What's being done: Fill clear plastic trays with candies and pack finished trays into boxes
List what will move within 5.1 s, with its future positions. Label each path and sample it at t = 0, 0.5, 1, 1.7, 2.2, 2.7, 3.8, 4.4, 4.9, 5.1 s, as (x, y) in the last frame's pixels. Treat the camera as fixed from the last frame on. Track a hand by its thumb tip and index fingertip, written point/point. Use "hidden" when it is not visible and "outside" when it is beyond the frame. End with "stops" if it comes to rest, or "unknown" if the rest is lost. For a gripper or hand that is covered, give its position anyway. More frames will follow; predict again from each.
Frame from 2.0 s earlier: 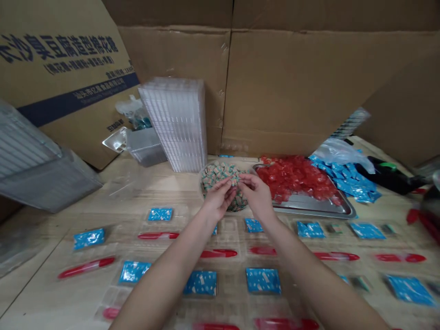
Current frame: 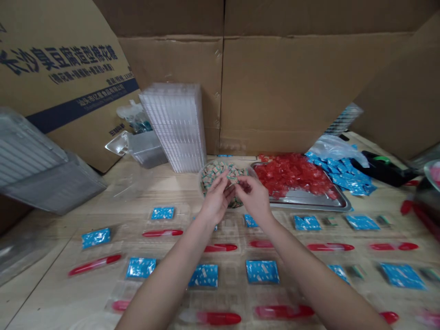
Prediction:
small beige and green candy packet: (233, 182) (232, 183) (232, 181) (232, 186) (236, 190) (231, 187) (229, 188) (241, 194) (339, 258) (336, 282)
left hand: (230, 178)/(231, 172) (231, 180)/(230, 176) (229, 179)/(231, 177) (229, 184)/(228, 182) (232, 188)/(230, 185) (228, 186)/(224, 183) (227, 186)/(226, 183) (243, 198)/(239, 192) (319, 269)/(314, 242) (348, 307)/(351, 277)
right hand: (237, 185)/(235, 180) (236, 187)/(233, 184) (235, 186)/(232, 184) (236, 191)/(233, 182) (235, 193)/(232, 187) (238, 190)/(236, 182) (229, 187)/(230, 185) (243, 198)/(242, 190) (338, 258)/(331, 250) (342, 281)/(330, 268)

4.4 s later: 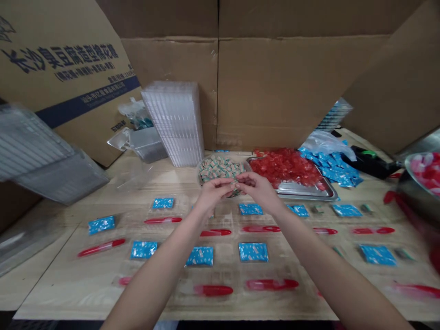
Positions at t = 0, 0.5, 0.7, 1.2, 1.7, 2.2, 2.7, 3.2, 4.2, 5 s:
small beige and green candy packet: (234, 182) (319, 236) (314, 254) (282, 251) (279, 250) (286, 251) (289, 250) (288, 248) (286, 251) (278, 249)
left hand: (237, 185)/(233, 181) (300, 243)/(297, 221) (322, 272)/(326, 248) (262, 255)/(267, 242) (259, 255)/(266, 243) (280, 252)/(282, 251) (287, 250)/(283, 250) (283, 246)/(278, 247) (272, 240)/(267, 238) (268, 252)/(266, 249)
right hand: (236, 185)/(236, 179) (318, 235)/(313, 230) (319, 253)/(312, 245) (286, 251)/(280, 247) (287, 251)/(283, 247) (303, 253)/(295, 247) (302, 254)/(294, 252) (298, 250)/(291, 250) (291, 248)/(287, 250) (284, 251)/(282, 248)

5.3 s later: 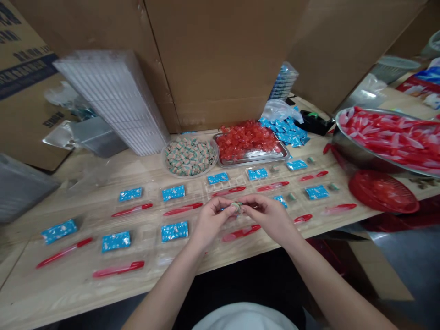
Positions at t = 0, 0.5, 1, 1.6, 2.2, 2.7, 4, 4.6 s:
small beige and green candy packet: (236, 207) (230, 201) (224, 200) (227, 202) (226, 196) (229, 197) (246, 205) (247, 204)
left hand: (236, 207)/(233, 205) (227, 201)/(231, 193) (221, 200)/(222, 197) (221, 198)/(224, 197) (221, 196)/(225, 194) (228, 201)/(227, 193) (226, 216)/(230, 210) (195, 186)/(199, 183)
right hand: (241, 208)/(238, 203) (240, 209)/(230, 201) (230, 205)/(221, 201) (233, 203)/(227, 203) (230, 205)/(225, 202) (231, 201)/(233, 197) (250, 201)/(247, 201) (255, 178)/(252, 178)

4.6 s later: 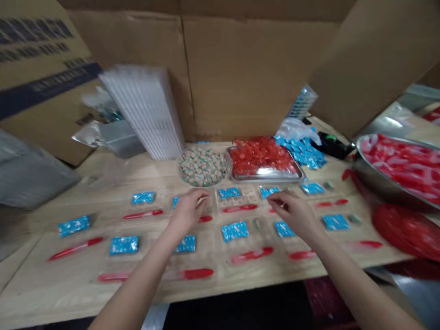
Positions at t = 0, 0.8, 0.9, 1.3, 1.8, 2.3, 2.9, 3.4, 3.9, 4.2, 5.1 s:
left hand: (208, 198)/(212, 195) (193, 165)/(196, 159) (197, 160)/(198, 153) (197, 156)/(195, 155) (200, 157)/(198, 156) (195, 156)/(192, 156) (199, 157)/(199, 156) (203, 159)/(203, 157) (186, 157)/(186, 154) (191, 161)/(192, 158) (197, 156)/(197, 155)
right hand: (269, 198)/(266, 198) (209, 153)/(209, 157) (205, 155)/(206, 159) (209, 158)/(209, 156) (205, 157)/(204, 159) stops

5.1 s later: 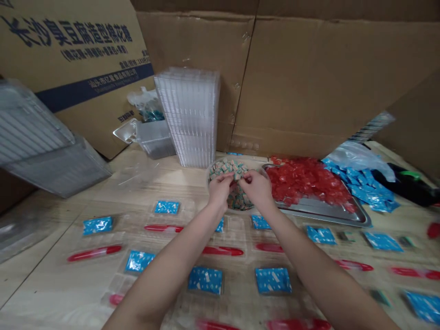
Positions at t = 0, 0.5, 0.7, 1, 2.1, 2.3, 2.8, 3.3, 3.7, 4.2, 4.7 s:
small beige and green candy packet: (237, 175) (242, 177) (243, 180) (242, 179) (242, 179) (246, 179) (277, 220) (291, 244) (313, 223) (290, 227) (293, 228)
left hand: (234, 175)/(235, 174) (239, 180)/(240, 175) (235, 180)/(238, 176) (237, 180)/(239, 176) (238, 181)/(241, 177) (244, 183)/(243, 179) (278, 227)/(276, 212) (292, 256)/(288, 233) (290, 235)/(288, 217) (272, 248)/(284, 240) (273, 251)/(283, 242)
right hand: (242, 180)/(241, 180) (244, 182)/(245, 182) (246, 182)/(247, 180) (242, 180)/(245, 179) (244, 185)/(244, 182) (246, 186)/(245, 180) (275, 222)/(276, 220) (294, 246)/(291, 242) (307, 225)/(310, 224) (293, 223)/(289, 223) (299, 225)/(295, 218)

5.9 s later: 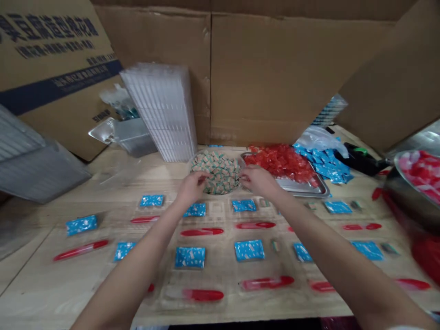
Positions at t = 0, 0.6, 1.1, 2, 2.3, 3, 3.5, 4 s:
small beige and green candy packet: hidden (217, 171) (221, 170) (218, 178) (213, 178) (221, 177) (205, 170) (218, 172)
left hand: (207, 182)/(211, 178) (219, 170)/(219, 170) (216, 174)/(214, 169) (221, 178)/(218, 174) (218, 184)/(217, 178) (221, 176)/(220, 175) (206, 172)/(203, 167) (211, 174)/(211, 174)
right hand: (243, 182)/(241, 181) (219, 175)/(216, 170) (224, 170)/(222, 171) (221, 173)/(222, 176) (229, 171)/(228, 174) (222, 175)/(223, 177) (231, 175)/(226, 175) (224, 172)/(224, 172)

